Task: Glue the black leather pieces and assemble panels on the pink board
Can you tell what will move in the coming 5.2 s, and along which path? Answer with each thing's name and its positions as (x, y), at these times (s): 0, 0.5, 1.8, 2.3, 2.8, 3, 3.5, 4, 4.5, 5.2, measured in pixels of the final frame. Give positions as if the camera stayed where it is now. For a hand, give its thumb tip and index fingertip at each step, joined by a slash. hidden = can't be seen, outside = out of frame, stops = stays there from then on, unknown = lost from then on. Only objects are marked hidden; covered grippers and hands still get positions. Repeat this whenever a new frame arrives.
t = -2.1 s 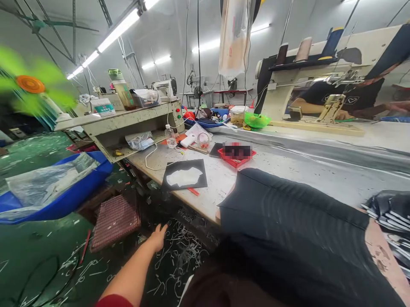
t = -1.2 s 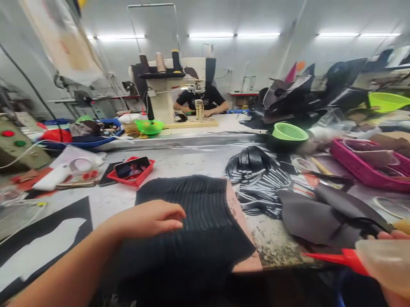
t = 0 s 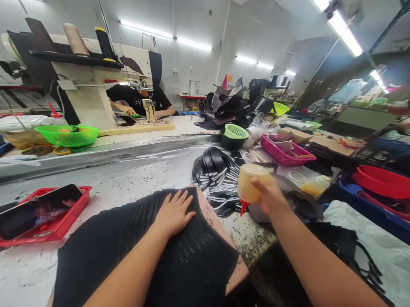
glue squeeze bottle with red nozzle: (252, 183) (246, 197) hidden (259, 190) (224, 176) (223, 176) (222, 177) (222, 178) (222, 180) (225, 182)
right hand: (253, 178)/(248, 170) (234, 194)/(239, 182) unknown

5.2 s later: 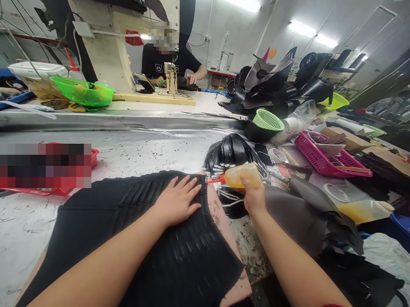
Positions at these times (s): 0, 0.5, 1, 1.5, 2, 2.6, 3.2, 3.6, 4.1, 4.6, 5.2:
glue squeeze bottle with red nozzle: (241, 177) (243, 181) (245, 187) (251, 198) (262, 208) (274, 218) (299, 238) (276, 195) (237, 172) (238, 175) (238, 183)
right hand: (241, 175)/(244, 174) (244, 179)/(245, 176) (247, 186)/(248, 184) (252, 197)/(252, 194) (265, 209)/(263, 203) (278, 221)/(274, 211) (306, 239)/(298, 223) (280, 196)/(270, 188) (234, 173)/(241, 169) (236, 175)/(240, 172) (239, 183)/(241, 178)

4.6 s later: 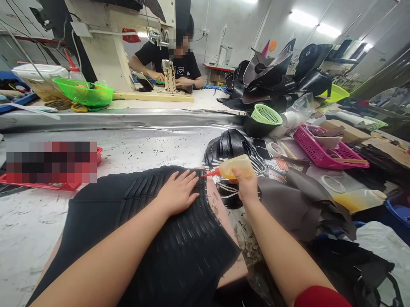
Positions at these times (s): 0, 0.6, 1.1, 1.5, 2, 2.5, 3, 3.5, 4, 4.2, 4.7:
glue squeeze bottle with red nozzle: (234, 168) (235, 175) (238, 183) (243, 193) (251, 201) (262, 208) (273, 220) (251, 179) (229, 166) (229, 167) (231, 174)
right hand: (233, 168)/(237, 165) (235, 175)/(238, 171) (237, 184)/(238, 179) (243, 195)/(243, 190) (253, 204)/(253, 197) (261, 213)/(260, 202) (275, 225)/(271, 209) (250, 180)/(250, 173) (225, 168)/(234, 162) (224, 167)/(233, 162) (229, 174)/(234, 168)

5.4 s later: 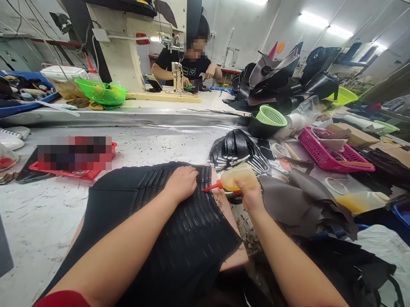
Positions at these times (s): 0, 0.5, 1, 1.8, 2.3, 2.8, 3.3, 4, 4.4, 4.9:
glue squeeze bottle with red nozzle: (236, 178) (243, 190) (251, 198) (266, 210) (275, 215) (234, 164) (229, 163) (231, 170) (231, 174) (236, 186)
right hand: (235, 178)/(238, 173) (242, 192)/(244, 187) (252, 201)/(251, 194) (267, 214)/(265, 199) (280, 217)/(273, 201) (233, 165)/(238, 161) (226, 163)/(233, 160) (230, 170)/(233, 167) (230, 175)/(232, 172) (235, 187)/(236, 183)

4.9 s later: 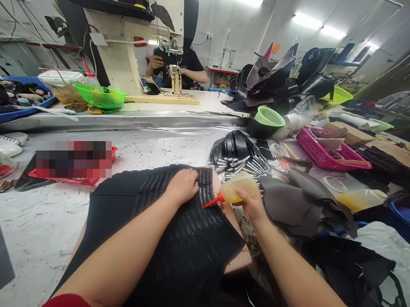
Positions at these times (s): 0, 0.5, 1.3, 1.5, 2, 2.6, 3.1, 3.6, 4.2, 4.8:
glue squeeze bottle with red nozzle: (238, 188) (246, 197) (261, 210) (266, 214) (253, 181) (227, 165) (228, 170) (228, 175) (232, 186) (243, 198)
left hand: (194, 182)/(196, 182) (196, 182)/(197, 181) (196, 181)/(197, 181) (196, 181)/(197, 180) (189, 177)/(193, 174) (186, 179)/(192, 176) (186, 180)/(193, 176) (185, 180)/(192, 176) (188, 180)/(194, 176) (189, 179)/(194, 177)
right hand: (236, 189)/(237, 184) (246, 198)/(244, 193) (262, 212)/(258, 200) (266, 218)/(263, 204) (252, 182)/(252, 175) (223, 166)/(231, 161) (226, 170)/(230, 166) (227, 176)/(230, 172) (231, 188)/(232, 182) (243, 201)/(242, 193)

